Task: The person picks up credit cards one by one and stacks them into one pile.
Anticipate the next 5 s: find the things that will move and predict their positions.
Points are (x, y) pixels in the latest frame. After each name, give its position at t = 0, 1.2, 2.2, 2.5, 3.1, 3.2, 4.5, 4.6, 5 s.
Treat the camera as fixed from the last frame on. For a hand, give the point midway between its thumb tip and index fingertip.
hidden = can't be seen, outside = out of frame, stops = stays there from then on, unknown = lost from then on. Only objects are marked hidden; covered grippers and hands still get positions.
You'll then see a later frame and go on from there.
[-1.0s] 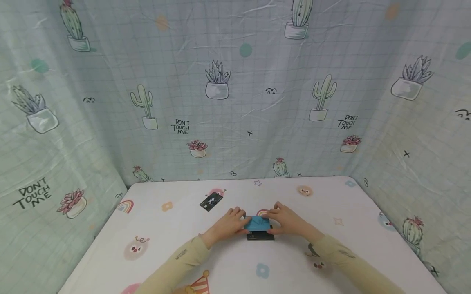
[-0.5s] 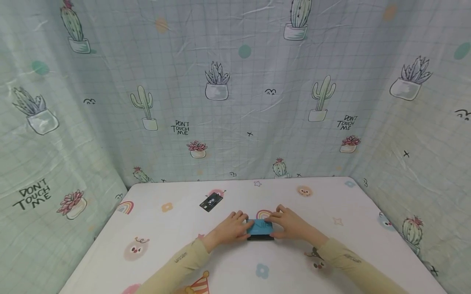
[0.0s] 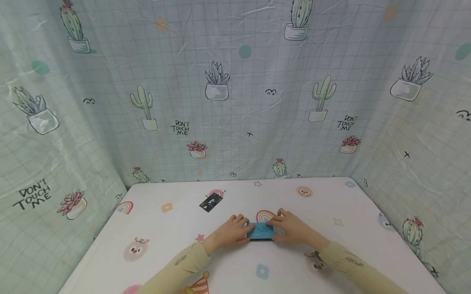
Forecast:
blue credit card: (261, 231) (261, 233) (259, 233) (259, 234) (250, 235) stops
left hand: (251, 234) (251, 237) (250, 237) (250, 236) (242, 232) (240, 231) (208, 204) (208, 204) (206, 208)
right hand: (267, 233) (268, 235) (267, 236) (267, 235) (261, 225) (259, 223) (220, 199) (218, 200) (215, 203)

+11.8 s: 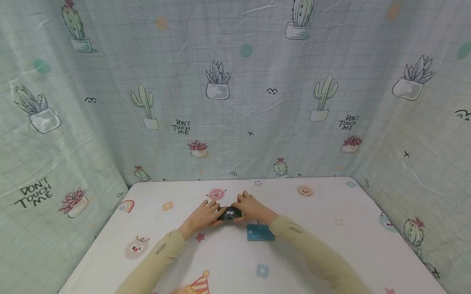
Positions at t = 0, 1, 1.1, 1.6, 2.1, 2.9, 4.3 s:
black VIP card: (230, 213) (246, 222) (248, 222) (254, 225) (258, 228) (261, 232) (260, 232)
left hand: (223, 216) (237, 226) (239, 227) (245, 229) (249, 232) (252, 235) (251, 236)
right hand: (231, 215) (248, 224) (250, 225) (257, 227) (262, 229) (267, 233) (267, 235)

